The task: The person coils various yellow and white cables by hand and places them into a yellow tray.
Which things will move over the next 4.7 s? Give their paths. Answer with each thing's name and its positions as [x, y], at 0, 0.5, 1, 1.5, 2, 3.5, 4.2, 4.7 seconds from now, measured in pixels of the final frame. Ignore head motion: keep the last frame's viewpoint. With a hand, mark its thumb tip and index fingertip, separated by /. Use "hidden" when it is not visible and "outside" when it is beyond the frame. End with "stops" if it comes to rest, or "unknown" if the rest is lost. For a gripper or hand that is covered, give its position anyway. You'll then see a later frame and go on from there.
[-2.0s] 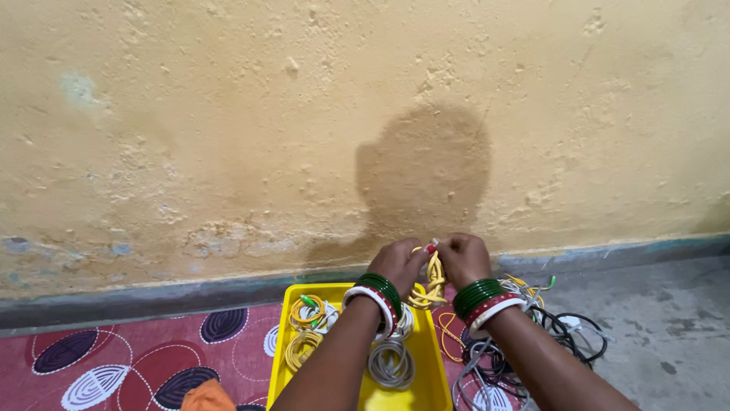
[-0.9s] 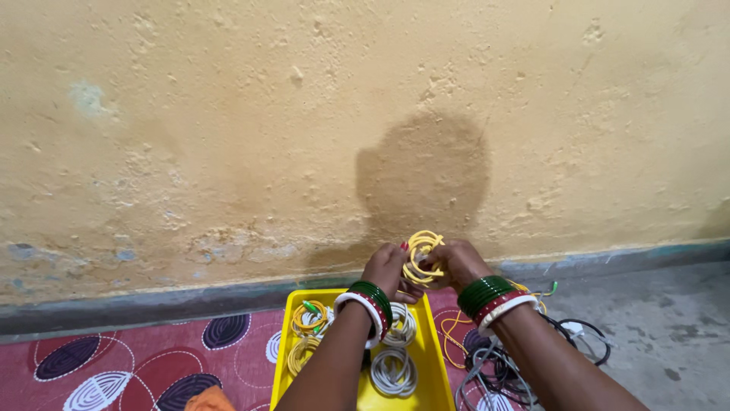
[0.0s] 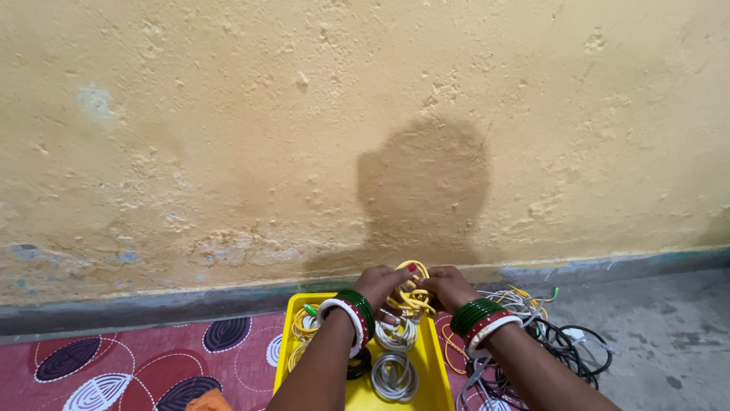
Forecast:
yellow ethernet cable: [412, 291] [405, 281] [409, 280] [411, 278] [401, 273] [414, 273] [454, 291] [426, 297]
left hand: [408, 270]/[407, 282] [396, 264]/[395, 282] [402, 259]/[397, 272] [410, 260]/[411, 277] [396, 259]/[402, 275] [426, 317]/[411, 278] [459, 300]/[457, 287] [418, 271]/[427, 278]
right hand: [420, 282]/[414, 287] [426, 279]/[418, 273] [425, 263]/[419, 255] [423, 278]/[424, 251] [401, 281]/[403, 266] [412, 249]/[408, 245] [468, 240]/[469, 246] [418, 272]/[413, 259]

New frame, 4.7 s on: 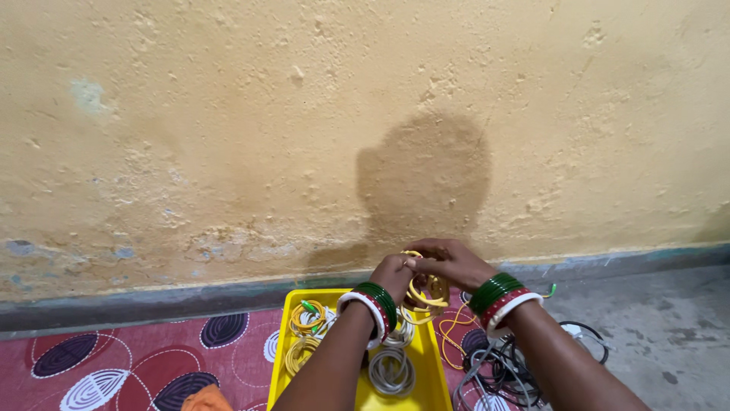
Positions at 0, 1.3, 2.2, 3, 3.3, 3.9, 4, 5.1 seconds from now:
yellow ethernet cable: [423, 291] [435, 272] [444, 280] [440, 278] [428, 282] [421, 271] stops
left hand: [416, 265]/[424, 272] [423, 264]/[415, 261] [427, 293]/[436, 284] [427, 286]/[430, 279] [415, 280]/[413, 269] [414, 259]/[414, 268] [411, 261]/[411, 271] [412, 254]/[406, 256]
right hand: [415, 266]/[410, 253] [436, 271]/[429, 268] [452, 280]/[442, 268] [447, 271]/[436, 271] [433, 283]/[426, 281] [427, 263]/[423, 257] [425, 260]/[422, 247] [432, 267]/[429, 261]

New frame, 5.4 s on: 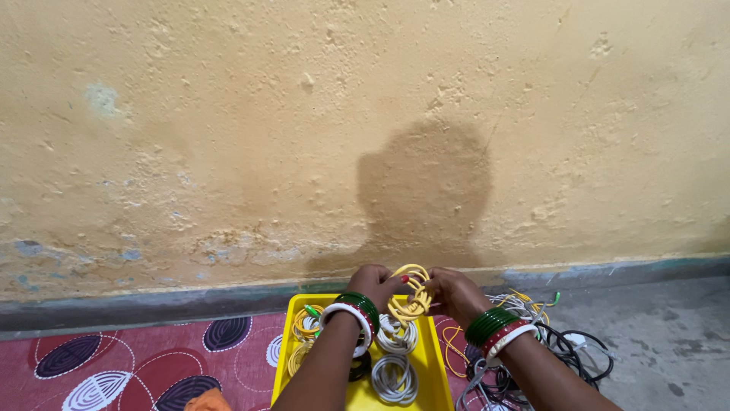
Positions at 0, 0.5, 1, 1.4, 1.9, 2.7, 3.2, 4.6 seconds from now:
yellow ethernet cable: [409, 292] [405, 292] [404, 314] [393, 323] [386, 327] [335, 372] [326, 391] [323, 399]
left hand: [407, 280]/[394, 289] [405, 283]/[401, 287] [400, 294]/[395, 286] [377, 302]/[391, 293] [372, 307]/[376, 298] [333, 354]/[330, 346] [320, 352]/[313, 357] [315, 376]/[309, 369]
right hand: [428, 282]/[420, 284] [428, 288]/[417, 280] [428, 296]/[420, 284] [424, 294]/[416, 285] [389, 322]/[391, 326] [338, 361]/[342, 353] [335, 383]/[334, 375] [352, 395]/[347, 381]

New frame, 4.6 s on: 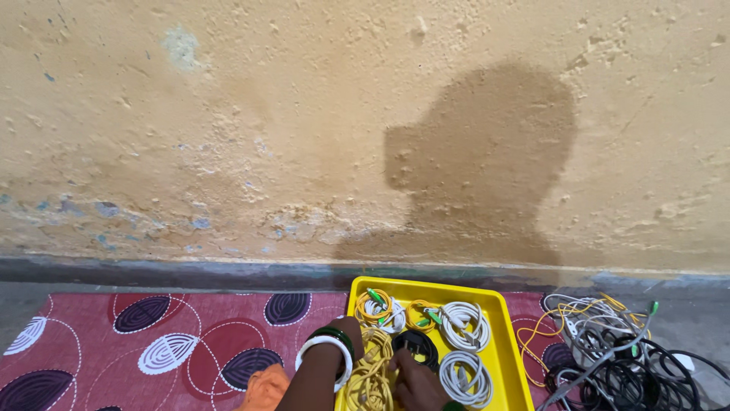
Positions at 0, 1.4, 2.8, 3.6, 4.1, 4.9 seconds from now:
yellow ethernet cable: [370, 385] [398, 341] [432, 309] [441, 335] [438, 319] [456, 317]
left hand: [363, 360]/[355, 351] [396, 334]/[394, 330] [426, 289]/[433, 291] [416, 307]/[421, 302] [408, 302]/[415, 294] [437, 291]/[435, 302]
right hand: [401, 384]/[396, 369] [419, 316]/[420, 329] [465, 290]/[467, 289] [472, 330]/[447, 317] [463, 315]/[458, 312] [486, 271]/[473, 276]

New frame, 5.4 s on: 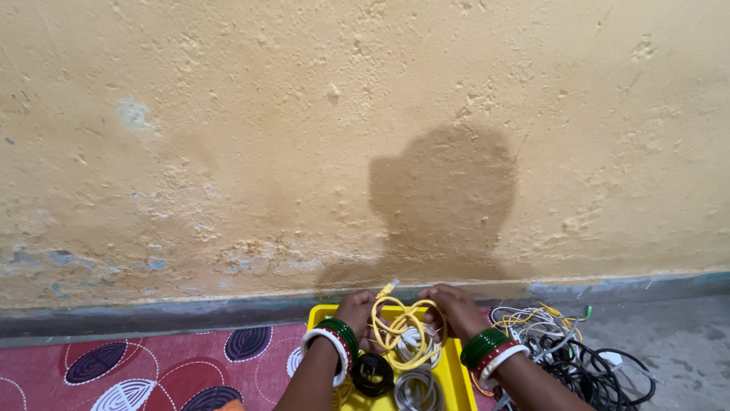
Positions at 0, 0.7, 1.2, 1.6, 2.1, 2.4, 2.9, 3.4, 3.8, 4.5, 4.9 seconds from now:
yellow ethernet cable: [405, 330] [411, 328] [413, 327] [418, 308] [420, 319] [432, 313] [441, 311] [458, 311] [467, 295] [452, 272] [441, 277]
left hand: [380, 303]/[382, 310] [390, 311]/[392, 304] [409, 335]/[400, 322] [408, 308]/[412, 314] [409, 332]/[420, 330] [420, 334]/[428, 333] [412, 310]/[407, 316] [428, 302]/[418, 295] [470, 332]/[465, 320] [457, 285]/[471, 305] [449, 292]/[450, 299]
right hand: [433, 295]/[423, 300] [421, 300]/[425, 312] [427, 302]/[427, 292] [443, 289]/[436, 290] [435, 294]/[436, 288] [453, 277]/[448, 269] [492, 269]/[504, 272] [494, 283]/[490, 290] [497, 261]/[481, 265] [471, 252]/[444, 250] [483, 265]/[464, 261]

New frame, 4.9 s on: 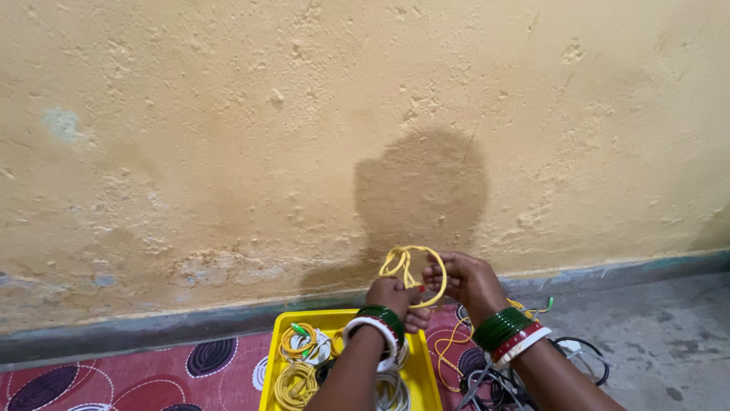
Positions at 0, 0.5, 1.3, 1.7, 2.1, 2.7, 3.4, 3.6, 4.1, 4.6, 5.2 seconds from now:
yellow ethernet cable: [411, 275] [419, 301] [417, 292] [415, 292] [420, 313] [429, 306] [405, 287] [398, 289] [420, 299] [423, 310] [399, 323]
left hand: [419, 289]/[420, 296] [415, 278]/[416, 294] [386, 310]/[380, 308] [387, 312]/[395, 300] [392, 316]/[415, 311] [412, 293]/[406, 287] [310, 275]/[328, 277] [306, 266]/[324, 273] [315, 289]/[318, 303] [395, 318]/[406, 307] [396, 319]/[401, 321]
right hand: [449, 261]/[432, 258] [427, 290]/[421, 289] [514, 246]/[507, 262] [522, 270]/[517, 290] [444, 301]/[438, 306] [437, 289]/[448, 317] [446, 285]/[446, 296] [447, 283]/[444, 298] [478, 259]/[464, 270] [455, 254]/[442, 270] [403, 312]/[412, 309]

